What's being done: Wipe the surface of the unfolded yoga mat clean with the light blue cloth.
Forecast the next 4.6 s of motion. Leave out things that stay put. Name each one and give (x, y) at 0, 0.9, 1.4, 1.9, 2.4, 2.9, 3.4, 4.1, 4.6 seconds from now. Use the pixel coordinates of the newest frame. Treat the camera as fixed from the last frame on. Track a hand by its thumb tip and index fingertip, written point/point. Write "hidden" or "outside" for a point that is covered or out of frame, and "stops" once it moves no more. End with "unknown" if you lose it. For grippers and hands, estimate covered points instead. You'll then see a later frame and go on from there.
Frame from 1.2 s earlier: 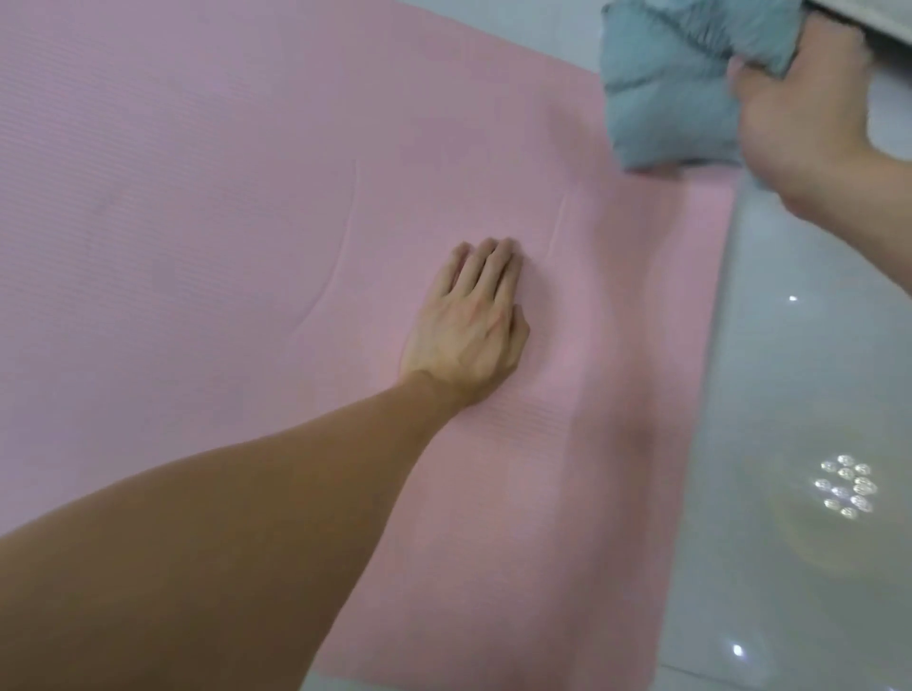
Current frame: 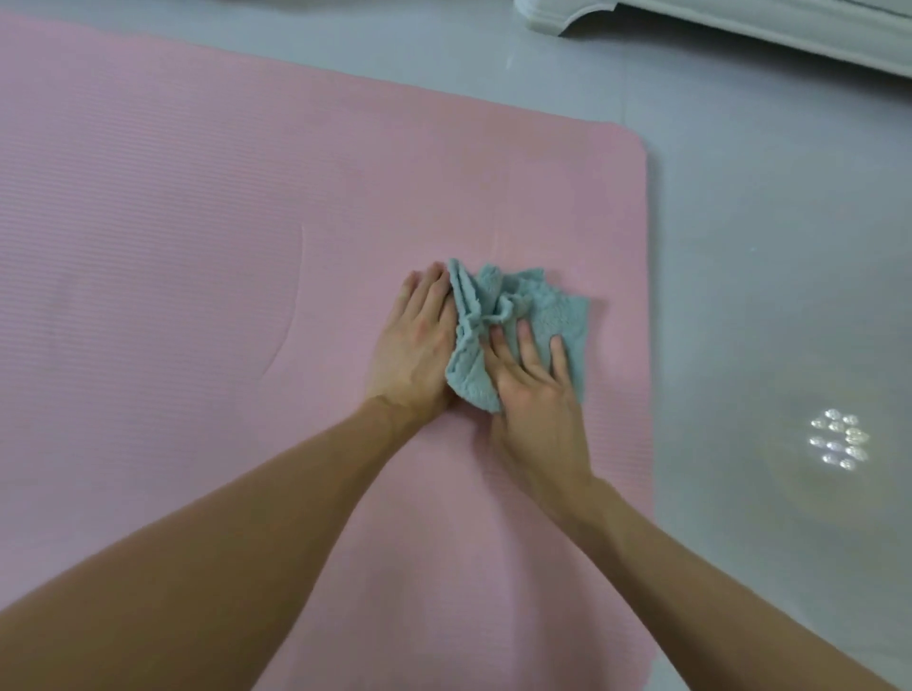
light blue cloth: (513, 328) (474, 662) (638, 365) (639, 8) (605, 146) (605, 301) (604, 396) (593, 478) (638, 671)
left hand: (472, 329)/(454, 281) (436, 400)/(436, 350) (519, 331)/(515, 287) (517, 330)/(511, 287) (519, 332)/(512, 288) (523, 329)/(513, 291) (520, 333)/(513, 289) (491, 445)/(490, 398) (492, 446)/(494, 398)
right hand: (501, 391)/(482, 335) outside (678, 353)/(662, 359) (695, 35)/(676, 3) (619, 201)/(593, 150) (618, 370)/(592, 306) (615, 459)/(586, 391) (616, 555)/(586, 478) (681, 685)/(643, 689)

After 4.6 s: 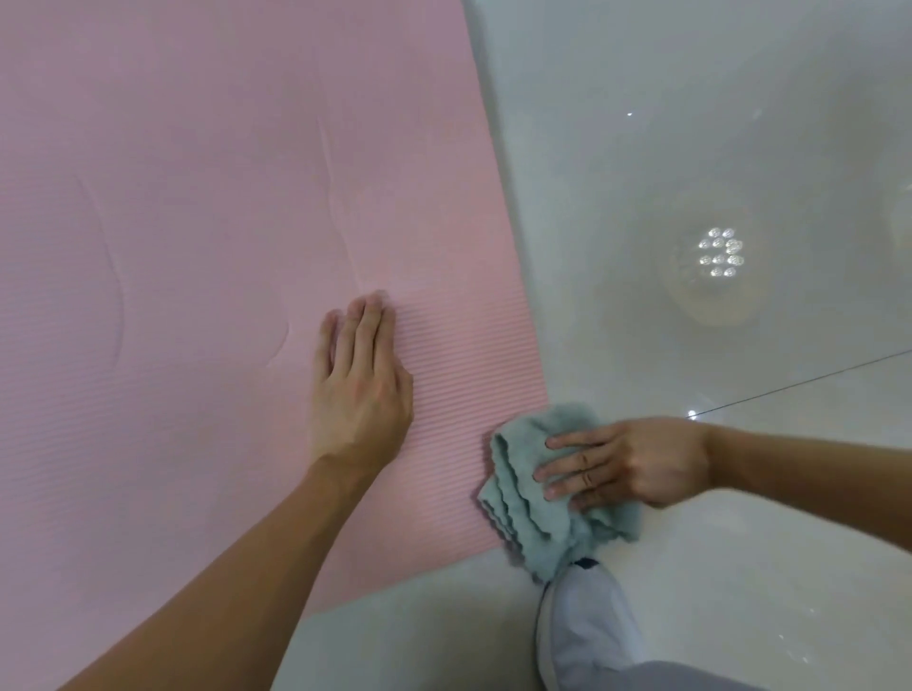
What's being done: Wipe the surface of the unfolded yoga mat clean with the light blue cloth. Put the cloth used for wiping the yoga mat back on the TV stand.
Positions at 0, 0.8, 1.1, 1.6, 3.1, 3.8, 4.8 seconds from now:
light blue cloth: (556, 487) (553, 517) hidden hidden hidden hidden hidden
left hand: (386, 356)/(376, 311) outside/(288, 650) unknown
right hand: (586, 485)/(563, 498) (695, 494)/(605, 470) unknown

